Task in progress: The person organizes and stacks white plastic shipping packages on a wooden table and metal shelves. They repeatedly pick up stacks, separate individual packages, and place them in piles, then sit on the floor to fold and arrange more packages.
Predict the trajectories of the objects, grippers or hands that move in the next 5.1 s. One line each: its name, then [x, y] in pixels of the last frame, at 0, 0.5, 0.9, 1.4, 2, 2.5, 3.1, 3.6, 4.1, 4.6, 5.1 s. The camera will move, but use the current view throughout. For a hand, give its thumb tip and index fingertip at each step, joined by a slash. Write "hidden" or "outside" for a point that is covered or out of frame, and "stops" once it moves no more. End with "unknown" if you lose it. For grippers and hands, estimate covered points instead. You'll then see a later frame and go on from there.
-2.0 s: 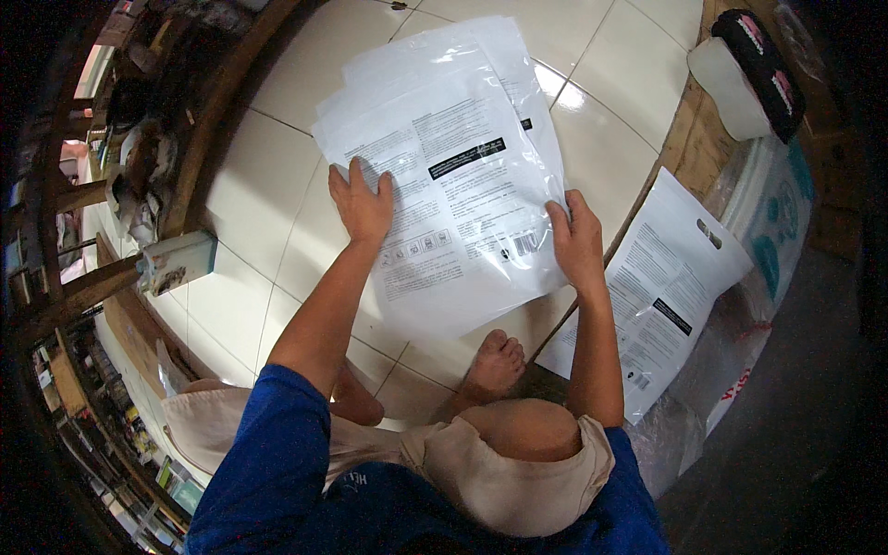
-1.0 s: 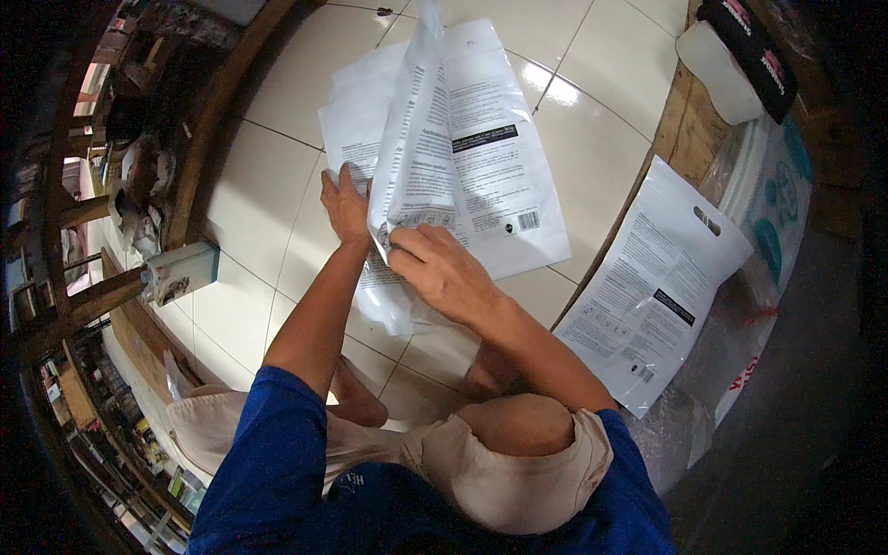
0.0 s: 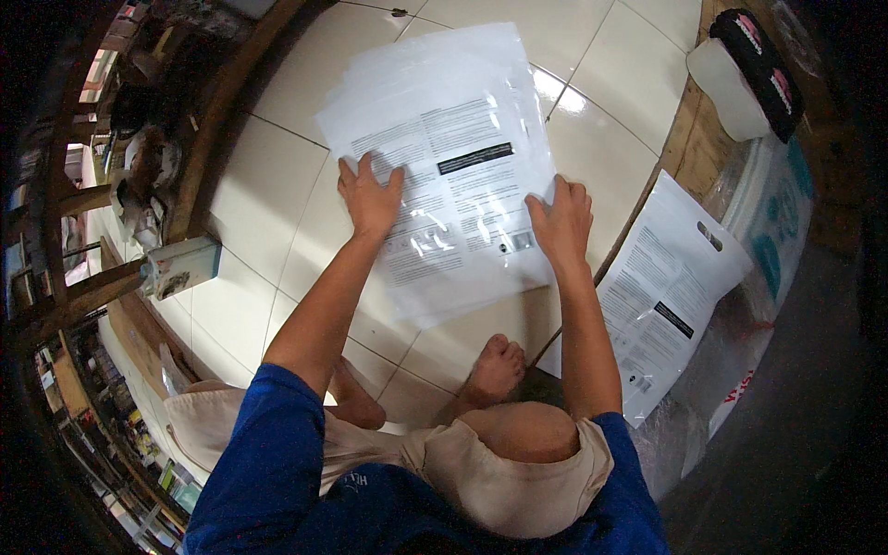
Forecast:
stack of white printed plastic bags: [444, 173] [445, 168] [430, 184] [358, 274] [338, 279] [464, 182] [477, 157] stops
white plastic bag with cut-out handle: [659, 298] [659, 298] [659, 298] [659, 298] [659, 298] [659, 298] [659, 298] [659, 298] [655, 299] [694, 209] [648, 169]
red plastic string: hidden hidden hidden hidden hidden hidden hidden hidden [648, 279] [719, 233] [666, 239]
left hand: [398, 173]/[365, 152] [393, 180]/[354, 166] [388, 189]/[372, 181] [389, 240]/[400, 223] [378, 238]/[390, 220] [381, 188]/[368, 176] [411, 195]/[413, 185] [390, 243]/[383, 227] [408, 226]/[411, 211] [441, 228]/[459, 209] [530, 183]/[550, 177]
right hand: [534, 202]/[563, 178] [524, 180]/[549, 164] [471, 198]/[471, 163] [357, 377]/[303, 353] [340, 394]/[287, 374] [555, 188]/[556, 174] [566, 171]/[580, 156] [605, 269]/[645, 251] [661, 303]/[654, 286] [769, 271]/[756, 200] [758, 208]/[732, 170]

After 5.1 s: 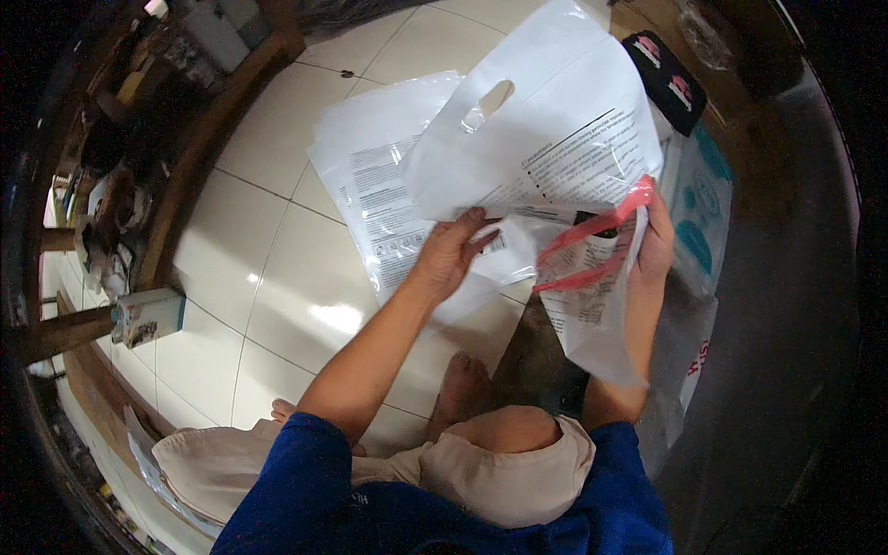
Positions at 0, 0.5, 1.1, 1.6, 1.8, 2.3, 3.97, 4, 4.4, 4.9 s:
white plastic bag with cut-out handle: [562, 180] [485, 242] [406, 197] [421, 177] [409, 201] [418, 194] [405, 266] [400, 264] [338, 333] [204, 261]
red plastic string: [590, 239] [461, 336] [503, 335] [627, 260] [630, 280] stops
left hand: [470, 209]/[485, 204] [401, 180]/[406, 190] [333, 180]/[340, 177] [361, 137]/[369, 135] [345, 180]/[340, 177] [377, 377]/[359, 341] [348, 397]/[343, 361] [334, 386]/[323, 351] [205, 426]/[197, 424] [209, 389]/[199, 387]
right hand: [656, 186]/[629, 165] [586, 230]/[590, 215] [536, 315]/[540, 312] [668, 253]/[680, 243] [532, 238]/[550, 212] [462, 218]/[494, 186] [445, 258]/[453, 236] [446, 258]/[454, 233] [346, 327]/[346, 302] [221, 322]/[245, 294]

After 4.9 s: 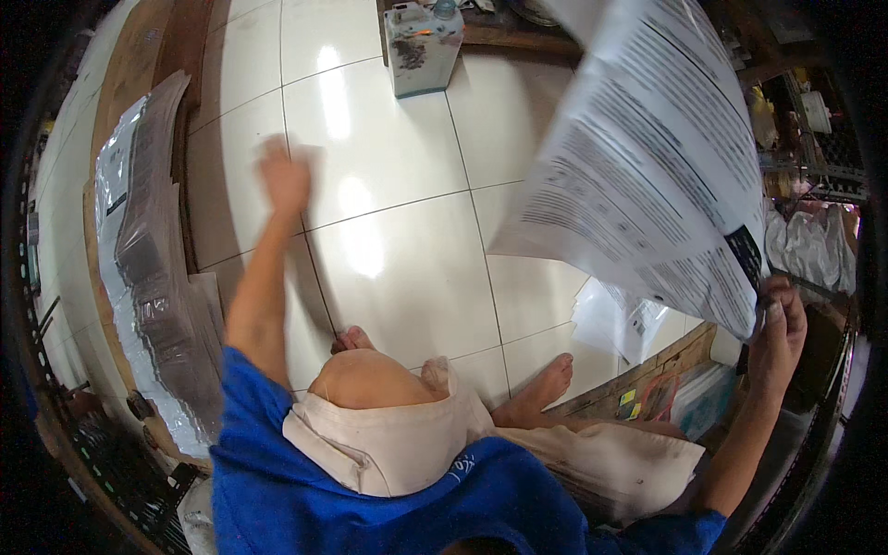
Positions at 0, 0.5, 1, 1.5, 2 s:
white plastic bag with cut-out handle: [652, 173] [634, 284] [643, 301] [712, 306] [626, 334]
left hand: [322, 163]/[308, 147] [372, 243]/[380, 213] [448, 370]/[476, 344] [241, 188]/[242, 174] [444, 249]/[462, 228]
right hand: [771, 311]/[766, 307] [745, 296]/[748, 304] [719, 325]/[712, 330] [759, 304]/[758, 301] [662, 356]/[663, 349]

